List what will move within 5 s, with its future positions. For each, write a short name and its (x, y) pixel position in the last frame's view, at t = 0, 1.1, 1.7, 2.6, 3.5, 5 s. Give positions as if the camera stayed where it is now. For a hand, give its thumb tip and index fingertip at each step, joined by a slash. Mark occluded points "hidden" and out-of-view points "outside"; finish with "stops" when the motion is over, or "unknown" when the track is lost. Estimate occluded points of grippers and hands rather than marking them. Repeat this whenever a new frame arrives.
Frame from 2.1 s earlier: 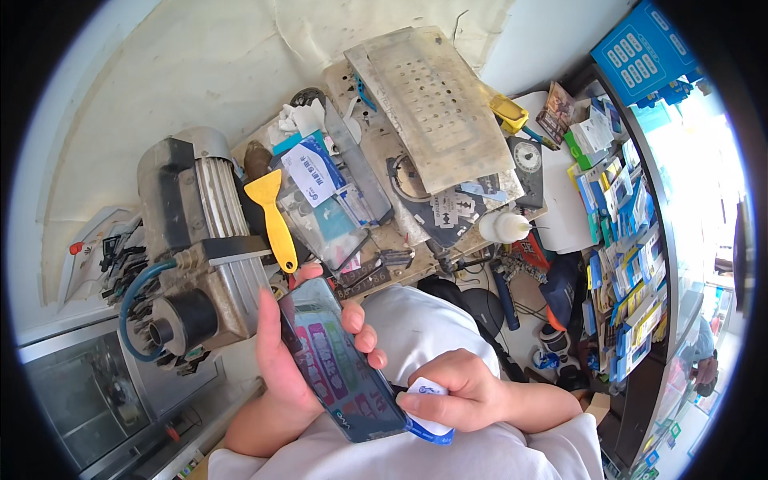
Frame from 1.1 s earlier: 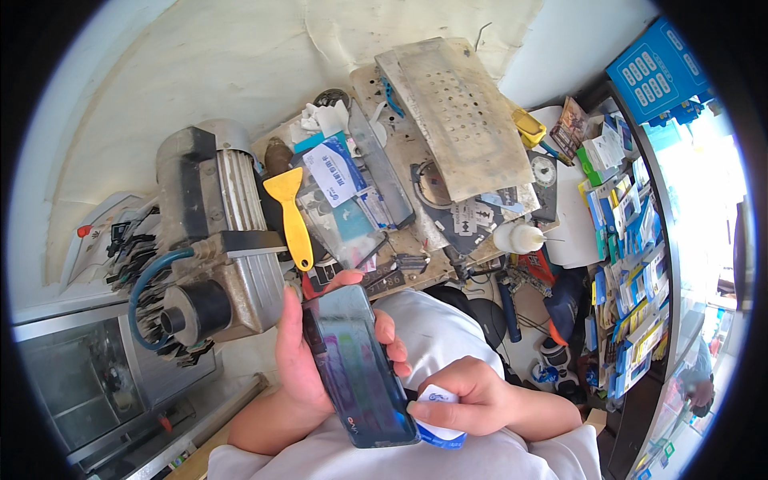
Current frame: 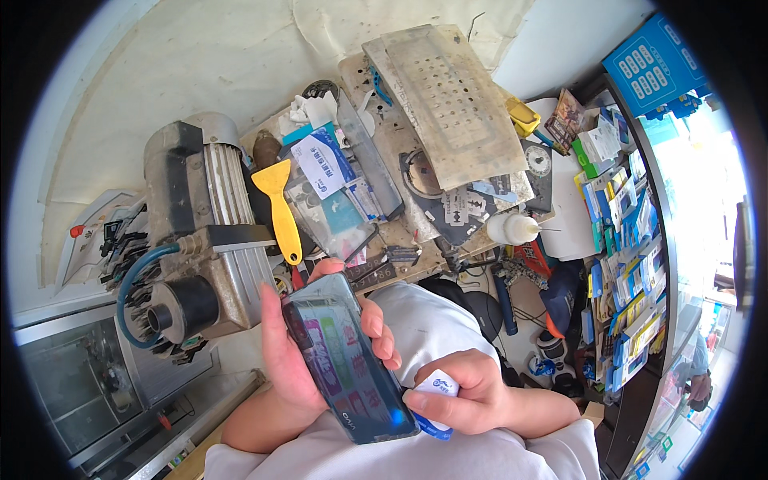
dark blue smartphone: (348, 360) (348, 358) (346, 358) (361, 358) (336, 325) (342, 340)
white and blue pry card: (434, 404) (429, 395) (434, 385) (437, 390) (440, 326) (458, 362)
needle-tip squeeze bottle: (512, 228) (512, 228) (512, 228) (512, 228) (530, 382) (513, 412)
left hand: (261, 286)/(333, 256) (270, 284)/(334, 252) (251, 294)/(316, 255) (319, 323)/(365, 315) (298, 304)/(315, 281) (297, 320)/(326, 303)
right hand: (409, 405)/(424, 409) (403, 387)/(422, 401) (409, 369)/(423, 390) (414, 390)/(430, 391) (515, 421)/(545, 341) (508, 438)/(519, 375)

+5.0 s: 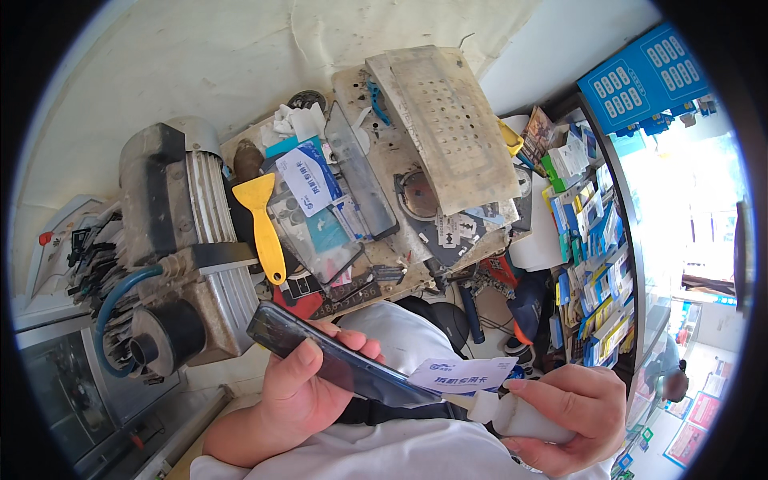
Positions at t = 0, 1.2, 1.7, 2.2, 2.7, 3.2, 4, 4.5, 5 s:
dark blue smartphone: (342, 364) hidden hidden (347, 372) (340, 360) (345, 361) (379, 382) (380, 392) (372, 400)
white and blue pry card: (460, 377) hidden hidden (452, 394) (442, 376) (441, 395) (438, 402) (438, 413) (437, 416)
needle-tip squeeze bottle: (523, 416) (525, 436) (528, 438) (598, 367) (491, 249) stops
right hand: (512, 441)/(519, 384) (516, 456)/(519, 401) (518, 459)/(521, 404) (556, 392)/(583, 319) (477, 270)/(506, 234) (425, 405)/(415, 398) (424, 400)/(422, 404) (427, 411)/(420, 415) (425, 412)/(415, 414)

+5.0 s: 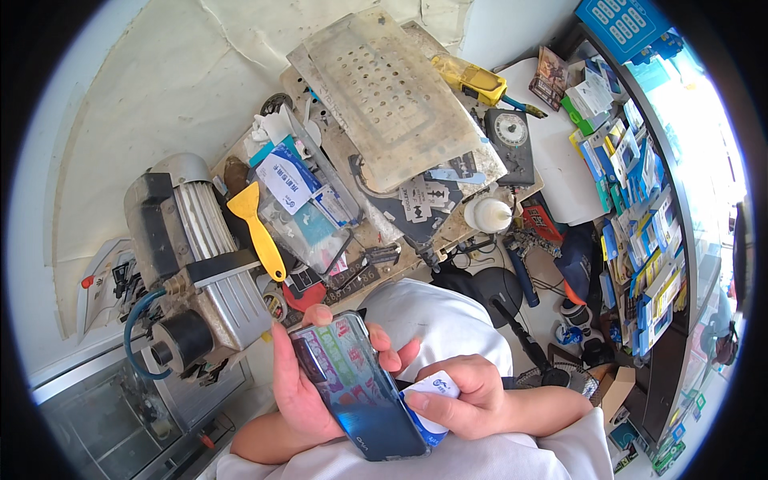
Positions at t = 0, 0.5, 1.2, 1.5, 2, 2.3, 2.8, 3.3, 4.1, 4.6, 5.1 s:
dark blue smartphone: (358, 389) (365, 391) (371, 395) (370, 395) (371, 397) (373, 399) (375, 399) (375, 398) (373, 403) (381, 404) (371, 408)
white and blue pry card: (430, 407) (435, 405) (438, 400) (435, 397) (435, 399) (437, 398) (438, 397) (438, 388) (440, 389) (441, 385) (435, 384)
left hand: (269, 323)/(318, 320) (285, 317)/(333, 314) (302, 314)/(358, 320) (296, 315)/(356, 326) (296, 319)/(357, 330) (296, 318)/(361, 331) (295, 320)/(360, 334) (296, 319)/(363, 338) (293, 324)/(363, 347) (301, 322)/(366, 344) (295, 322)/(359, 353)
right hand: (414, 402)/(407, 403) (420, 402)/(415, 404) (421, 402)/(417, 399) (420, 395)/(414, 399) (420, 396)/(419, 400) (421, 395)/(423, 399) (421, 389)/(422, 394) (419, 379)/(423, 390) (420, 388)/(416, 381) (419, 379)/(414, 377) (418, 382)/(409, 380)

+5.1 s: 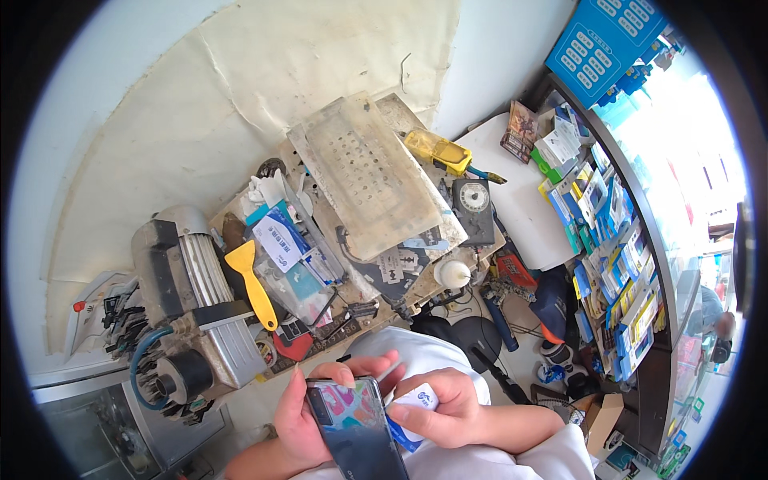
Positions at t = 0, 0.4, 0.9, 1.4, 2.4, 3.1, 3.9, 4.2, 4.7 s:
dark blue smartphone: (356, 434) (348, 436) (352, 434) (353, 434) (341, 410) (338, 405) (332, 407) (334, 411) (344, 411)
white and blue pry card: (412, 415) (407, 418) (407, 415) (406, 414) (383, 386) (389, 388) (382, 392) (385, 396) (387, 389)
needle-tip squeeze bottle: (451, 274) (451, 274) (451, 274) (451, 274) (451, 274) (431, 425) (410, 432) (412, 435) (433, 435)
left hand: (290, 363)/(346, 388) (275, 362)/(328, 395) (285, 358)/(331, 392) (290, 358)/(334, 391) (285, 353)/(316, 329) (284, 367)/(323, 342) (282, 369)/(324, 344) (286, 374)/(325, 348) (282, 371)/(313, 352)
right hand: (396, 414)/(389, 413) (391, 417)/(384, 413) (389, 409)/(384, 409) (390, 405)/(382, 405) (458, 313)/(487, 273) (447, 447)/(446, 386) (431, 444)/(418, 393) (431, 445)/(421, 395) (442, 447)/(447, 378)

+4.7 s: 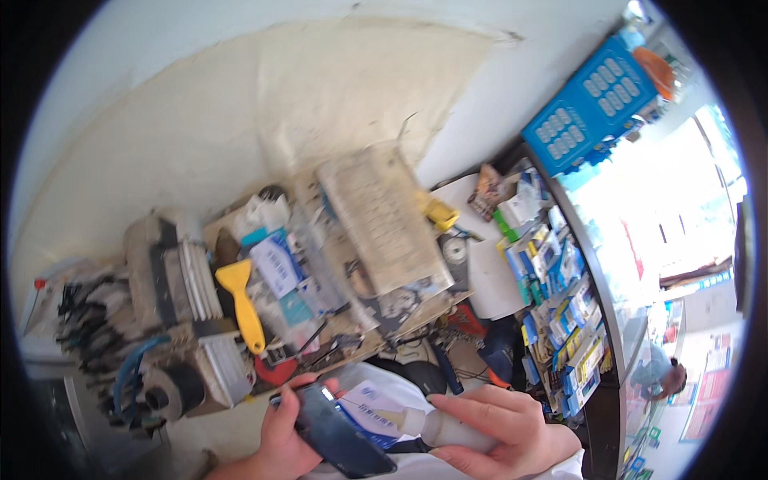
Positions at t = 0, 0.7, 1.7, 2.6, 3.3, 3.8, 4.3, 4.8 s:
dark blue smartphone: (336, 432) (310, 417) (344, 430) (348, 436) (343, 438) (332, 436) (331, 437) (338, 436)
white and blue pry card: (377, 410) (351, 409) (384, 419) (384, 420) (388, 436) (376, 433) (374, 430) (386, 431)
needle-tip squeeze bottle: (451, 431) (402, 155) (408, 157) stops
razor blade: (391, 303) (391, 303) (391, 303) (391, 303) (391, 303) (391, 303) (399, 300) (425, 356)
left hand: (275, 392)/(305, 375) (261, 378)/(296, 366) (274, 380)/(332, 386) (291, 386)/(335, 388) (293, 406)/(322, 391) (291, 397)/(304, 374) (294, 396)/(306, 377) (297, 399)/(313, 374)
right hand: (448, 448)/(452, 388) (392, 167)/(403, 149) (372, 416)/(371, 418) (372, 413)/(365, 414) (372, 428)/(367, 423) (406, 340)/(413, 318) (413, 320)/(411, 302) (427, 371)/(425, 347)

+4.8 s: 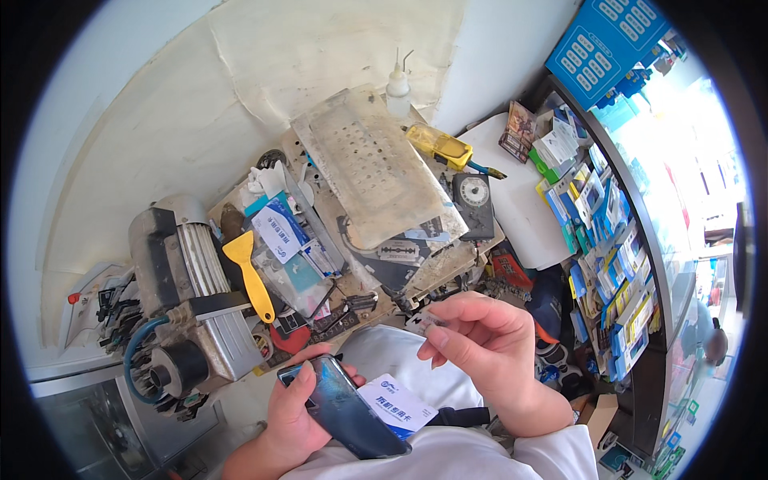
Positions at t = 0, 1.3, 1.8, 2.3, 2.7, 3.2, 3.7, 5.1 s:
dark blue smartphone: (343, 410) (333, 403) (328, 407) (330, 404) (328, 404) (328, 407) stops
white and blue pry card: (396, 406) (385, 390) (409, 403) (408, 401) (393, 401) (392, 396) (387, 388) (406, 412)
razor blade: (431, 322) hidden (359, 389) (358, 387) (359, 391) stops
left hand: (297, 371)/(319, 343) (293, 388)/(309, 351) (298, 396)/(314, 357) (297, 396)/(314, 356) (298, 404)/(311, 360) (294, 405)/(308, 364) (296, 409)/(310, 365) (308, 420)/(310, 375)
right hand: (436, 339)/(431, 310) (384, 410)/(379, 398) (376, 398)/(380, 385) (376, 394)/(382, 385) (371, 399)/(375, 388) stops

